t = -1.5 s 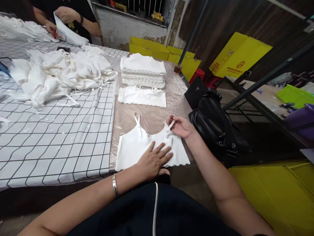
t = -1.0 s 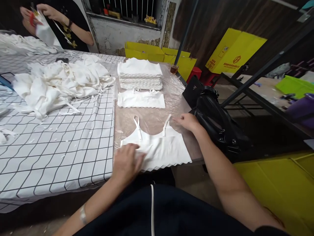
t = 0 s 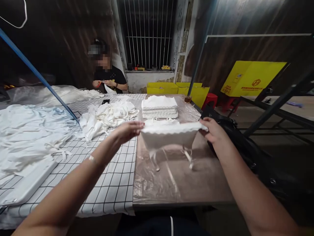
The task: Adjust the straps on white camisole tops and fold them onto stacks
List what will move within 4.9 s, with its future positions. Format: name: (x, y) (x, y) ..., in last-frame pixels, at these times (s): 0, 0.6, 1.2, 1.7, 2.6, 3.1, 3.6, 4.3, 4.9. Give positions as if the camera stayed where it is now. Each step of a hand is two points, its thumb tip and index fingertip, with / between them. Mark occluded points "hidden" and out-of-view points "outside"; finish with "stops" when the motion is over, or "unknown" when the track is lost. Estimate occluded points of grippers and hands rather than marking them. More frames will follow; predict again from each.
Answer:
white camisole top: (171, 136) (161, 125) (162, 126) (161, 128) stops
white camisole top: hidden hidden hidden (92, 125) (162, 167) (165, 171) (161, 161) (157, 171) (153, 176)
left hand: (145, 129)/(143, 125) (144, 131)/(144, 130) (142, 129)/(140, 126) (83, 124)/(80, 127) (148, 144)/(148, 143) (156, 154)/(159, 151) (153, 137)/(154, 140) (133, 154)/(134, 157) (150, 178)/(142, 172)
right hand: (197, 118)/(206, 119) (177, 131)/(181, 129) (170, 133)/(170, 128) (169, 135)/(169, 127) (174, 149)/(180, 146) (181, 158)/(188, 154) (191, 155)/(194, 157) (169, 167)/(168, 161) (148, 162)/(149, 159)

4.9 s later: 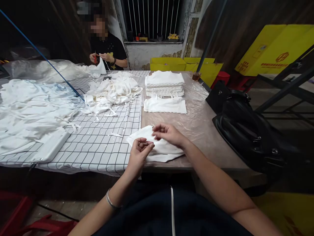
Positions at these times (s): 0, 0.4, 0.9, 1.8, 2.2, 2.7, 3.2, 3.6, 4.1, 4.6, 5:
white camisole top: (157, 146) (156, 144) (161, 131) (162, 93) (176, 68) (178, 150) (173, 149) (176, 151) (179, 149) (169, 153) (173, 151)
left hand: (155, 146)/(146, 142) (169, 161)/(164, 156) (149, 146)/(146, 142) (133, 83)/(127, 92) (144, 76)/(147, 75) (150, 165)/(158, 161) (155, 125)/(153, 130) (174, 171)/(171, 150) (175, 172)/(172, 150) (162, 127)/(173, 128) (167, 120)/(177, 120)
right hand: (152, 134)/(154, 132) (148, 126)/(147, 123) (149, 101)/(151, 97) (203, 60)/(204, 55) unknown

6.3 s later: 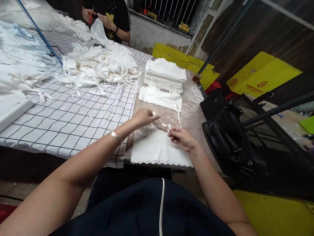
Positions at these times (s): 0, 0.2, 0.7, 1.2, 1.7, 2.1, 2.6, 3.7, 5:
white camisole top: (161, 147) (162, 146) (164, 148) (164, 148) (164, 148) (164, 148) (161, 147) (163, 150) (172, 147)
left hand: (161, 116)/(156, 122) (153, 138)/(150, 134) (157, 137)/(155, 136) (156, 137)/(153, 138) (156, 137)/(153, 139) (155, 136)/(153, 139) (160, 167)/(164, 151) (180, 118)/(173, 118) (198, 123)/(207, 124)
right hand: (168, 130)/(168, 131) (166, 123)/(169, 125) (160, 132)/(163, 134) (159, 133)/(162, 135) (159, 133)/(162, 136) (158, 135)/(160, 137) (154, 118)/(154, 116) (156, 149)/(161, 136) (210, 127)/(200, 128)

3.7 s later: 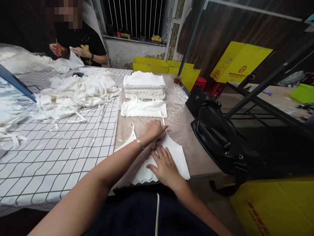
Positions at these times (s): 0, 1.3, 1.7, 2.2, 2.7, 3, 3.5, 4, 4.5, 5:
white camisole top: (155, 163) (159, 162) (154, 162) (150, 160) (150, 161) (150, 161) (149, 163) (149, 163) (156, 162) (145, 77)
left hand: (166, 124)/(160, 125) (178, 127)/(188, 126) (164, 137)/(164, 132) (163, 153)/(162, 151) (165, 151)/(164, 152) (166, 150)/(164, 153) (175, 191)/(177, 168) (120, 162)/(113, 166) (118, 151)/(110, 153) (119, 75)/(116, 70)
right hand: (146, 164)/(149, 148) (187, 131)/(181, 133) (176, 131)/(173, 132) (171, 136)/(173, 137) (168, 147)/(170, 149) (167, 147)/(169, 150) (164, 126)/(165, 125) (177, 150)/(187, 151) (185, 139)/(192, 141) (171, 84)/(173, 81)

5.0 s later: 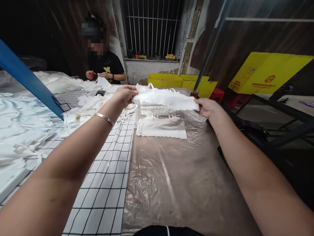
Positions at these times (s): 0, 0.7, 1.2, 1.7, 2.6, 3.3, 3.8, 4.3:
white camisole top: (166, 100) (160, 127) (161, 131) stops
white camisole top: hidden hidden hidden (103, 90) (191, 171) (195, 162) (191, 170) (199, 158)
left hand: (138, 97)/(136, 92) (143, 130)/(144, 128) (106, 114)/(99, 113) (84, 60)/(92, 69) (197, 202)/(189, 193) (197, 187)/(192, 174) (207, 164)/(199, 167) (193, 173)/(195, 172)
right hand: (193, 103)/(196, 101) (176, 133)/(177, 127) (168, 207)/(155, 179) unknown

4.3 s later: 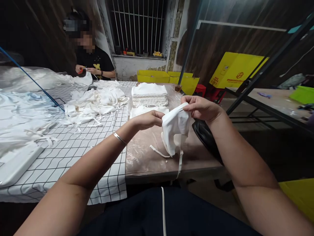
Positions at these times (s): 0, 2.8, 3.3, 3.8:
white camisole top: (175, 127) (150, 142) (150, 143) (148, 138)
left hand: (166, 125)/(167, 125) (85, 155)/(79, 162) (136, 135)/(134, 134) (126, 127)/(124, 124)

